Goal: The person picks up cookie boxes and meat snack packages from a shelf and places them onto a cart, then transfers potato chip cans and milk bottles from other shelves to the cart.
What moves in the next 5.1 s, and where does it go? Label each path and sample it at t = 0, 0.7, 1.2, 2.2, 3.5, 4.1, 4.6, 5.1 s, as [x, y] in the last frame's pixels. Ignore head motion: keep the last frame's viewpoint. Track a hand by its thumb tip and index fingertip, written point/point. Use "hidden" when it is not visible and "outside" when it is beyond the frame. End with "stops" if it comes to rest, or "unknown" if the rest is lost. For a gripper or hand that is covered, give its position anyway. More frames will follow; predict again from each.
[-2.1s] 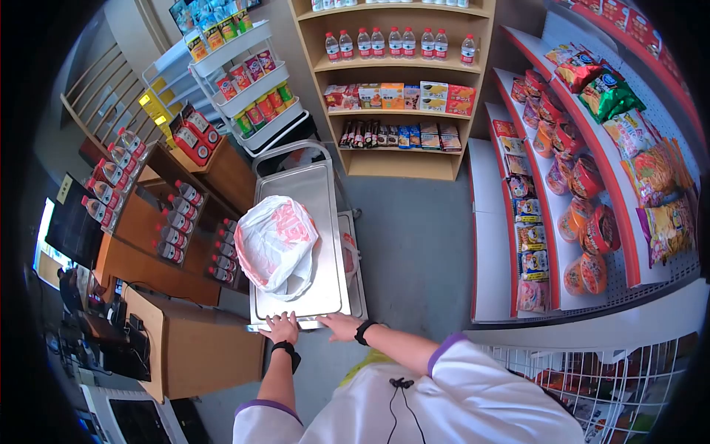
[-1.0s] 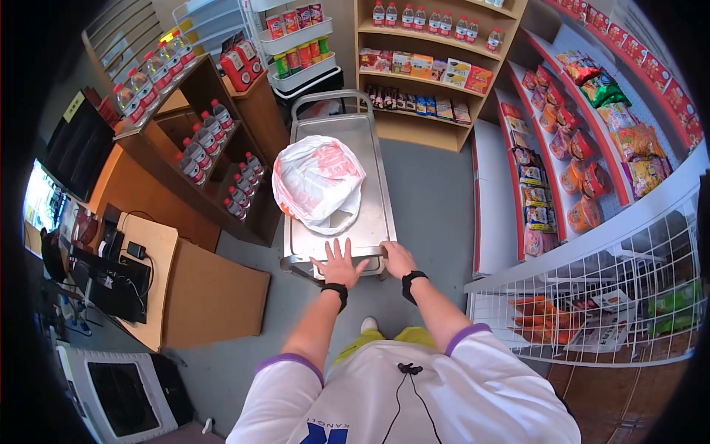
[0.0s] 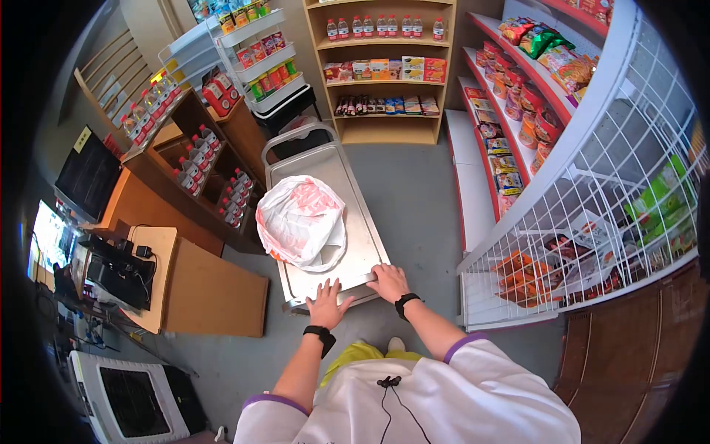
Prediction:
stainless steel cart: [322, 216] [315, 231] [325, 241] [362, 248] [340, 287] [325, 320] [351, 328] [406, 335]
left hand: [353, 301]/[336, 280] [316, 309]/[306, 301] [319, 327]/[307, 317] [328, 331]/[319, 317] [339, 368]/[325, 356] [352, 404]/[336, 392] [367, 402]/[348, 396] [413, 421]/[395, 416]
right hand: [370, 283]/[376, 273] [364, 283]/[376, 293] [376, 309]/[385, 317] [386, 329]/[392, 335] [394, 349]/[397, 350] [405, 369]/[410, 369] [418, 376]/[421, 375] [463, 391]/[465, 392]

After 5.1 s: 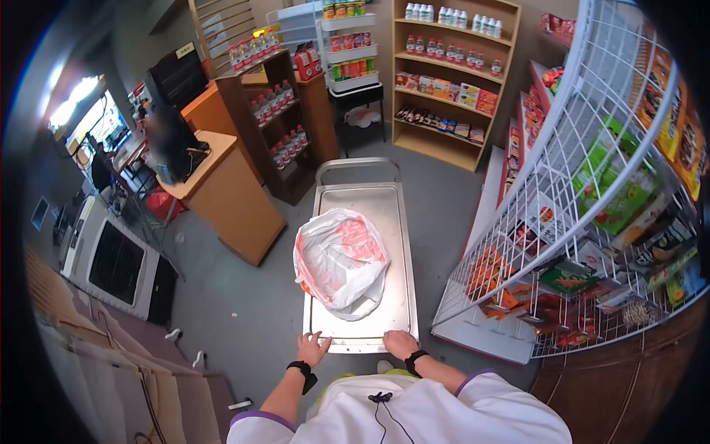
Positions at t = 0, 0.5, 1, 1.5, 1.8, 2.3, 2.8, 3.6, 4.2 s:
stainless steel cart: [361, 255] [355, 266] [350, 268] [355, 266] [361, 266] [359, 268] [343, 273] [345, 260] [345, 260]
white and red plastic bag: [342, 262] [342, 262] [342, 262] [342, 262] [342, 262] [342, 262] [342, 265] [365, 284] [376, 303]
left hand: [330, 342]/[320, 333] [331, 353]/[323, 340] [330, 352]/[324, 338] [330, 350]/[323, 336] [330, 350]/[323, 337] [331, 350]/[324, 338] [329, 349]/[322, 337] [358, 343]/[358, 327] [364, 358]/[362, 338]
right hand: [387, 335]/[390, 342] [388, 345]/[391, 351] [390, 343]/[391, 345] [389, 345]/[389, 346] [389, 344]/[389, 347] [385, 342]/[388, 346] [359, 293]/[352, 286] [378, 315]/[379, 315] [375, 341]/[382, 341]

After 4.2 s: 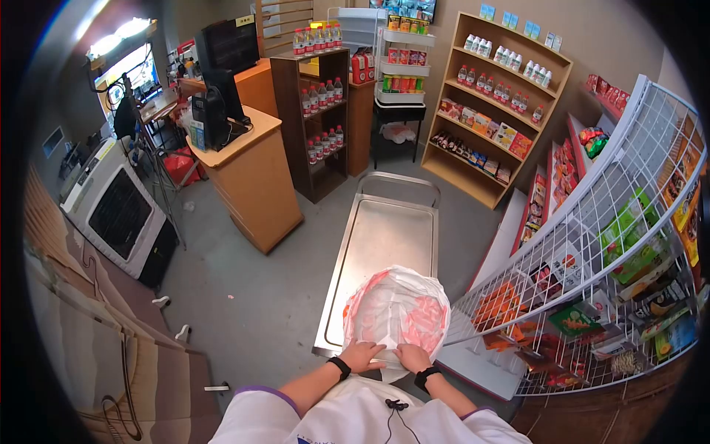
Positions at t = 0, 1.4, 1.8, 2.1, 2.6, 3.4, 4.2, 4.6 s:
stainless steel cart: [385, 266] [386, 269] [396, 274] [402, 267] [401, 275] [397, 276] [392, 234] [396, 208]
white and red plastic bag: [396, 315] [394, 316] [403, 312] [406, 308] [406, 309] [405, 310] [400, 270] [405, 247]
left hand: [384, 366]/[383, 346] [387, 361]/[377, 357] [393, 359]/[383, 353] [393, 358]/[384, 350] [392, 362]/[383, 349] [389, 367]/[379, 348] [366, 307]/[362, 292] [374, 276]/[371, 261]
right hand: [395, 351]/[400, 352] [414, 269]/[421, 263] [420, 276]/[437, 259] [405, 350]/[408, 345] [407, 372]/[408, 358] [412, 364]/[411, 357] [405, 311]/[403, 304] [409, 281]/[407, 273]

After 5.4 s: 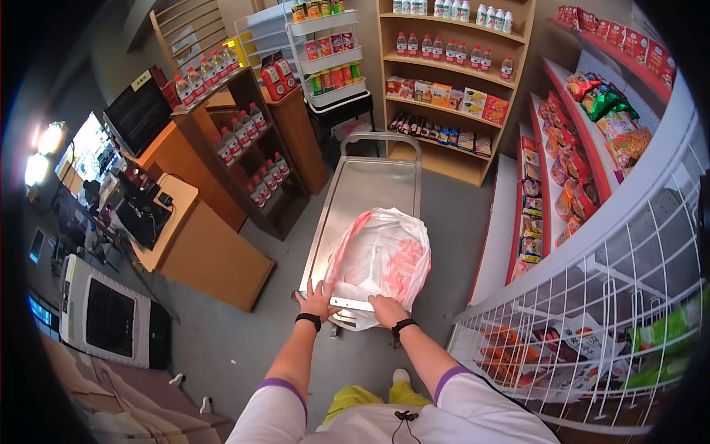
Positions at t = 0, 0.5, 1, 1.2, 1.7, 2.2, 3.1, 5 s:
stainless steel cart: [368, 222] [363, 187] [359, 172] [362, 165] [374, 147] [384, 144] [407, 169] [402, 150]
white and red plastic bag: [379, 261] [374, 222] [368, 205] [372, 198] [384, 176] [389, 173] [407, 201] [399, 175]
pair of yellow chip cans: [306, 11] [306, 11] [306, 11] [306, 11] [306, 11] [306, 11] [306, 11] [337, 8]
left hand: [339, 311]/[330, 287] [341, 263]/[338, 242] [318, 239]/[327, 226] [324, 230]/[333, 218] [334, 207]/[347, 199] [337, 203]/[351, 198] [316, 129]/[319, 130] outside
right hand: [378, 309]/[374, 303] [377, 266]/[374, 259] [382, 250]/[378, 247] [385, 241]/[382, 239] [396, 219]/[393, 219] [396, 211]/[393, 208] [388, 229]/[400, 229] [375, 187]/[391, 192]

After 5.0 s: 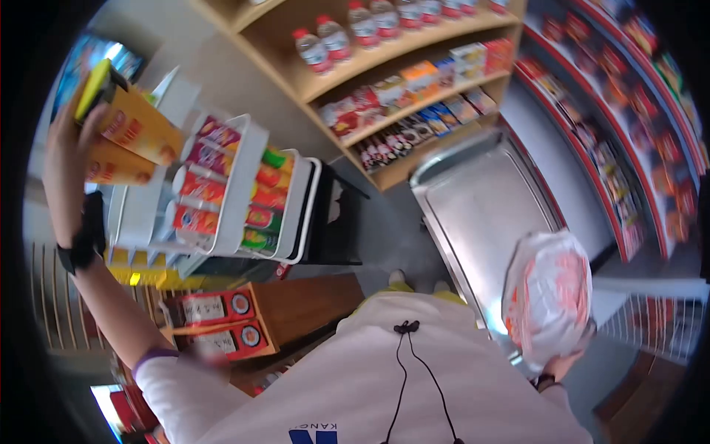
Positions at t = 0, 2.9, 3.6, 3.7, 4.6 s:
pair of yellow chip cans: [124, 135] [519, 170] stops
pair of green chip cans: hidden hidden [122, 55] [176, 29] [532, 208]

